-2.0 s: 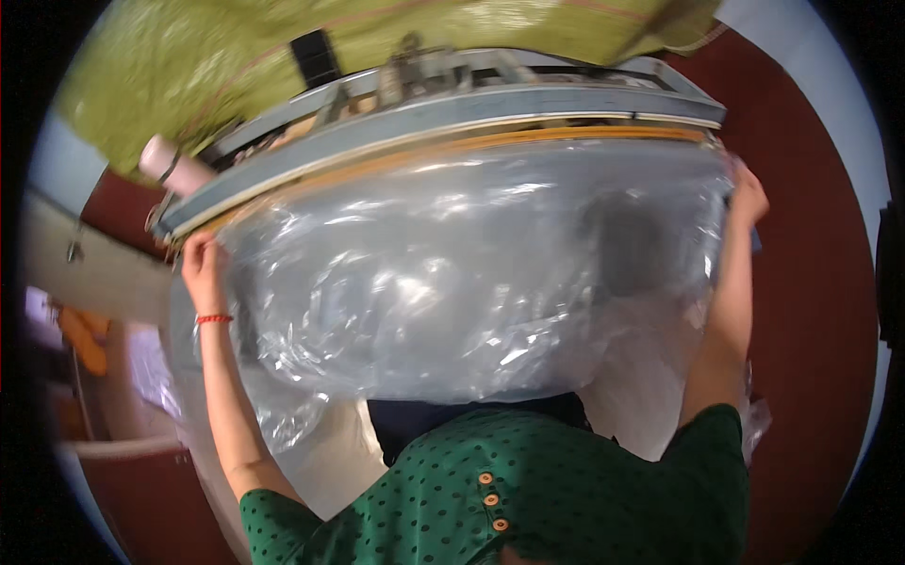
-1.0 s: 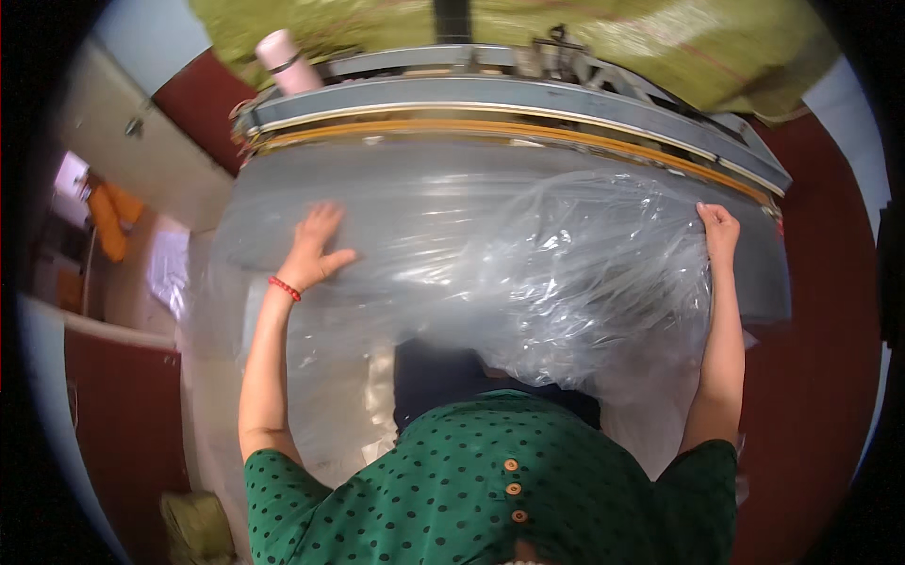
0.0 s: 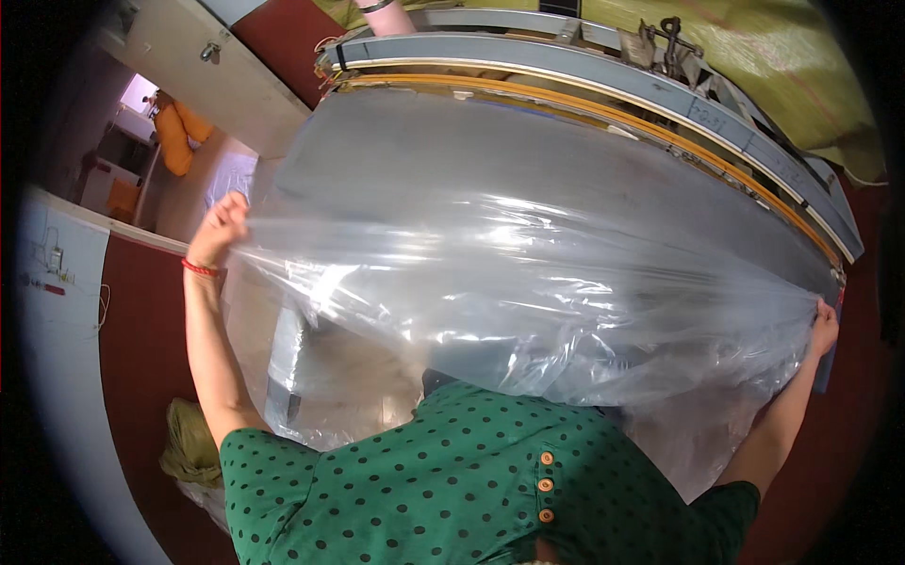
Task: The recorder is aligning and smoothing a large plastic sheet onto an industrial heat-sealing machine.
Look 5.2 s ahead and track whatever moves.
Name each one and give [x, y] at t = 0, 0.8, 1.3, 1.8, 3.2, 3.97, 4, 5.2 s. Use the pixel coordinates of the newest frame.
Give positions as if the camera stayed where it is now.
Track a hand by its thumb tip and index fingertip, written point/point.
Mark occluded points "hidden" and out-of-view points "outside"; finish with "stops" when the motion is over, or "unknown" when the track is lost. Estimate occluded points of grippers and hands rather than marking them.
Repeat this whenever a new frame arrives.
large clear plastic sheet: [523, 304] [531, 285] [545, 277] [557, 267] [630, 246] [636, 245] [635, 245] [594, 307]
left hand: [247, 229]/[241, 212] [392, 193]/[381, 158] [401, 146]/[393, 124] [393, 127]/[394, 138] [395, 79]/[395, 86] [385, 102]/[382, 117] [389, 105]/[387, 120] [375, 295]/[379, 294]
right hand: [823, 300]/[823, 305] [826, 304]/[825, 313] [826, 305]/[824, 313] [829, 308]/[827, 313] [825, 246]/[824, 252] [837, 277]/[836, 275] [839, 288]/[839, 286] [842, 303]/[841, 301]

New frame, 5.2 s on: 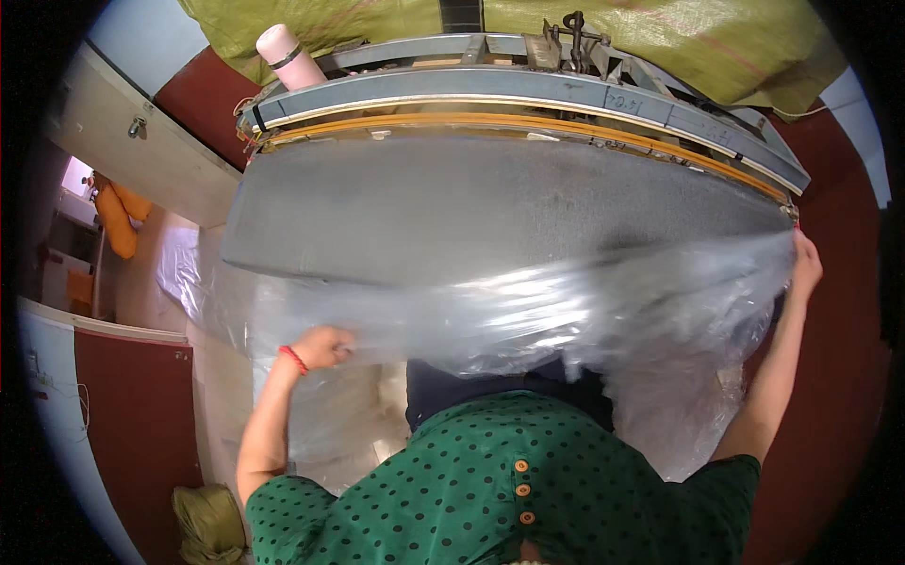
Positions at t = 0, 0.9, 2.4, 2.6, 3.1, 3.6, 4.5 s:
large clear plastic sheet: [552, 311] [633, 289] [625, 291] [625, 290] [625, 291] [647, 293] [623, 292]
left hand: [339, 348]/[343, 346] [269, 151]/[252, 149] [642, 214]/[637, 173] [655, 237]/[662, 225] [648, 227]/[643, 210] [652, 198]/[647, 208] [635, 213]/[627, 203]
right hand: [799, 234]/[797, 232] [805, 286]/[804, 289] [812, 289]/[808, 291] [809, 286]/[805, 288] [806, 284]/[804, 291] unknown

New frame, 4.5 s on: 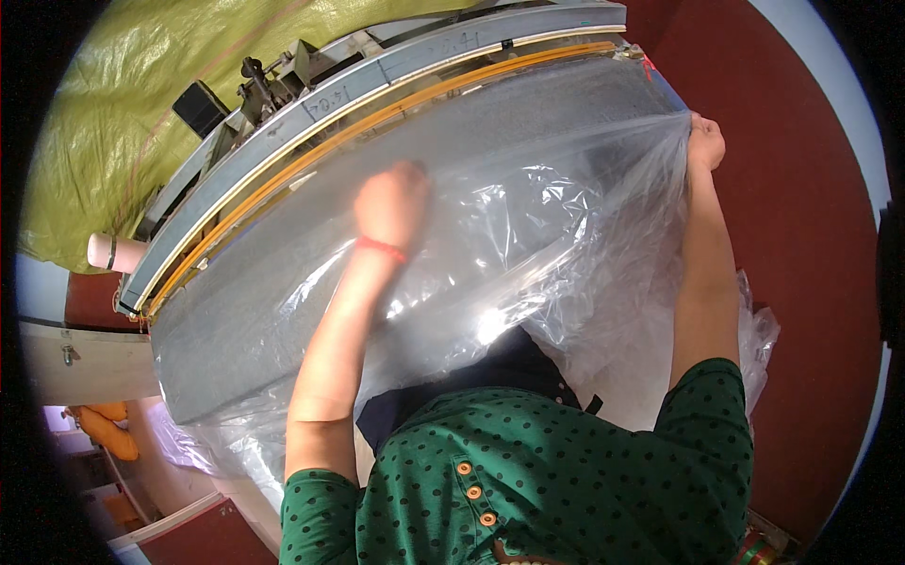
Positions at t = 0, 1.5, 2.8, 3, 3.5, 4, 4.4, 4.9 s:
large clear plastic sheet: [481, 254] [384, 264] [361, 288] [345, 314] [311, 353] [332, 340] [325, 344] [333, 305]
left hand: [428, 182]/[415, 178] [191, 265]/[200, 260] [216, 243]/[223, 239] [208, 260]/[223, 251] [213, 299]/[206, 301] [251, 329]/[249, 331] [184, 438]/[179, 424] [176, 349]/[164, 350]
right hand: [695, 115]/[700, 123] [490, 71]/[492, 78] [481, 71]/[486, 51] [278, 203]/[266, 175] [224, 281]/[224, 283] [251, 236]/[244, 229] [579, 72]/[581, 79] [680, 102]/[688, 110]

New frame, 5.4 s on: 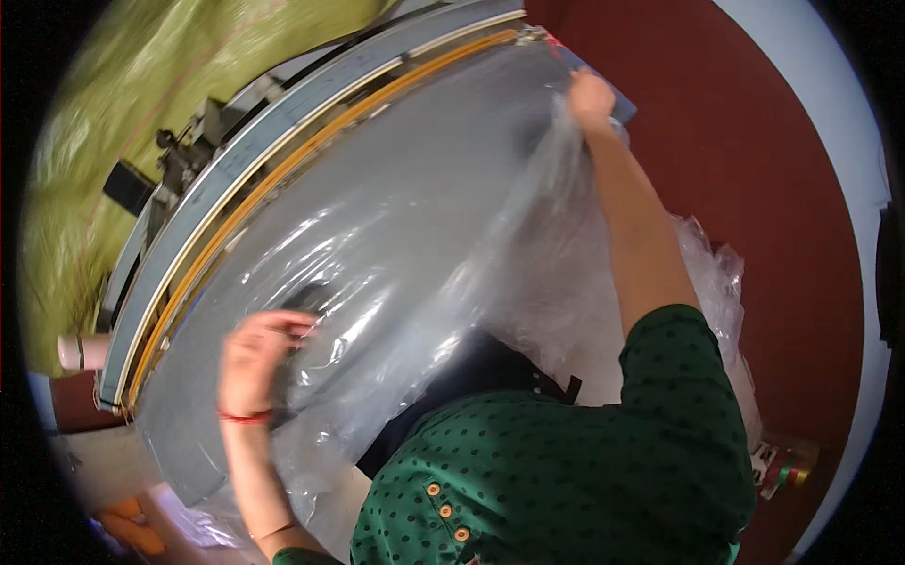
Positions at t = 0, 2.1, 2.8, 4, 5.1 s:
large clear plastic sheet: [438, 275] [332, 339] [348, 303] [351, 284] [331, 339]
left hand: [274, 336]/[291, 329] [204, 359]/[184, 339] [146, 368]/[154, 367] [138, 381]/[140, 380] [235, 481]/[219, 469]
right hand: [576, 74]/[582, 78] [604, 69]/[603, 75] [555, 47]/[557, 50] [487, 43]/[486, 49] [360, 160]/[370, 159]

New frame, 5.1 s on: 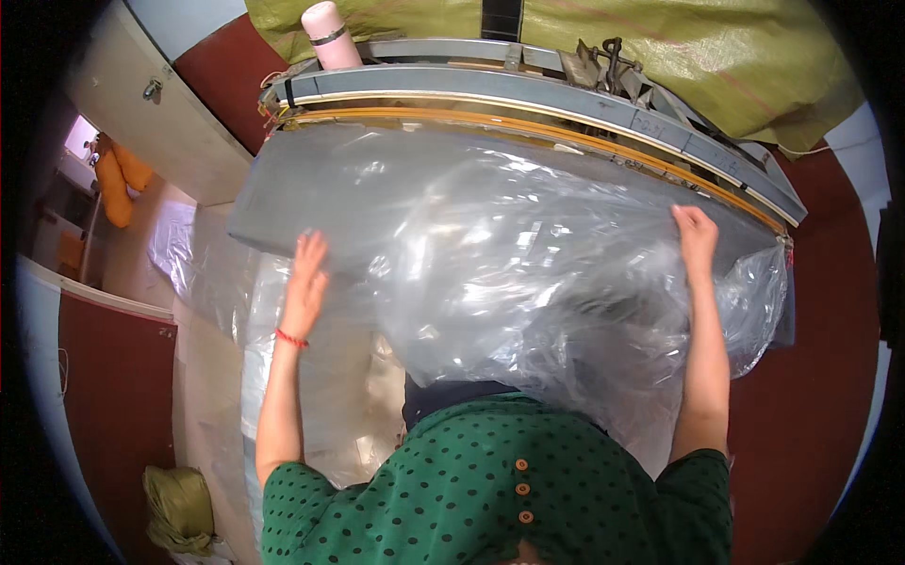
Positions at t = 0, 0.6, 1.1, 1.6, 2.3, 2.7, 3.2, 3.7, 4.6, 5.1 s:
large clear plastic sheet: [523, 275] [549, 294] [543, 289] [519, 304] [543, 285] [552, 297] [573, 273] [547, 251] [542, 282] [549, 300]
left hand: [324, 270]/[324, 246] [348, 288]/[352, 283] [334, 190]/[339, 162] [391, 222]/[389, 210] [429, 137]/[427, 134] [459, 156]/[452, 150] [432, 120]/[436, 128] [386, 108]/[385, 118] [419, 154]/[420, 158] [506, 232]/[505, 233]
right hand: [676, 208]/[677, 213] [725, 253]/[724, 258] [723, 265]/[724, 270] [733, 276]/[733, 281] [738, 286]/[737, 290] [747, 347]/[745, 352] [766, 268]/[762, 266] [717, 187]/[720, 196] [718, 332]/[717, 342] [583, 190]/[595, 171]

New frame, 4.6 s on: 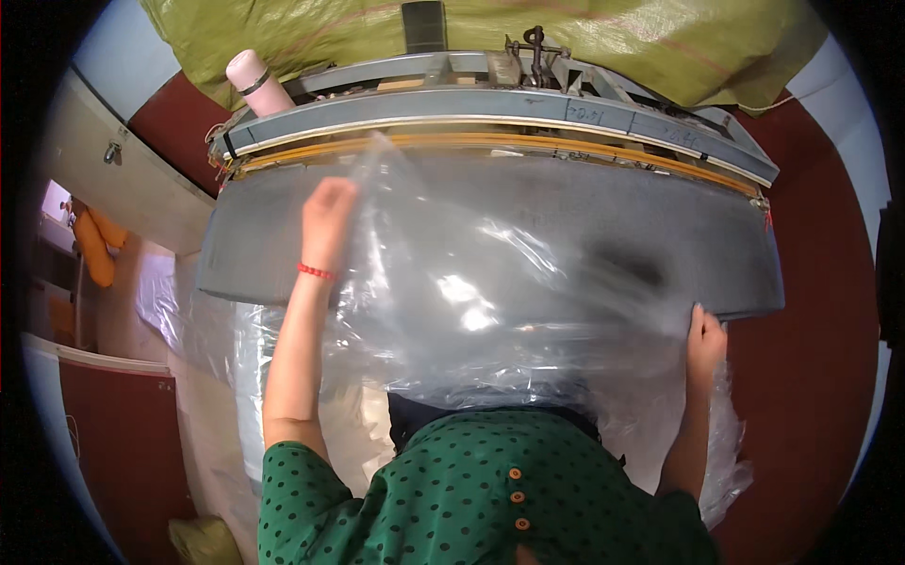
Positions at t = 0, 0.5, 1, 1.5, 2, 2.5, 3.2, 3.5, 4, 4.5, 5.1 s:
large clear plastic sheet: [495, 297] [491, 320] [499, 334] [508, 352] [472, 294] [494, 284] [570, 321] [607, 317] [605, 323] [559, 319] [501, 295]
left hand: [353, 188]/[355, 192] [435, 259]/[436, 260] [440, 293]/[428, 262] [298, 379]/[290, 375] [242, 222]/[204, 203] [213, 197]/[186, 203] [535, 276]/[541, 252] [624, 450]/[635, 443] [607, 381]/[609, 367] [338, 334]/[343, 318] [278, 258]/[286, 229]
right hand: [698, 313]/[699, 323] [506, 203]/[517, 179] [552, 161]/[546, 167] [780, 195]/[772, 190] [768, 248]/[768, 255] stops

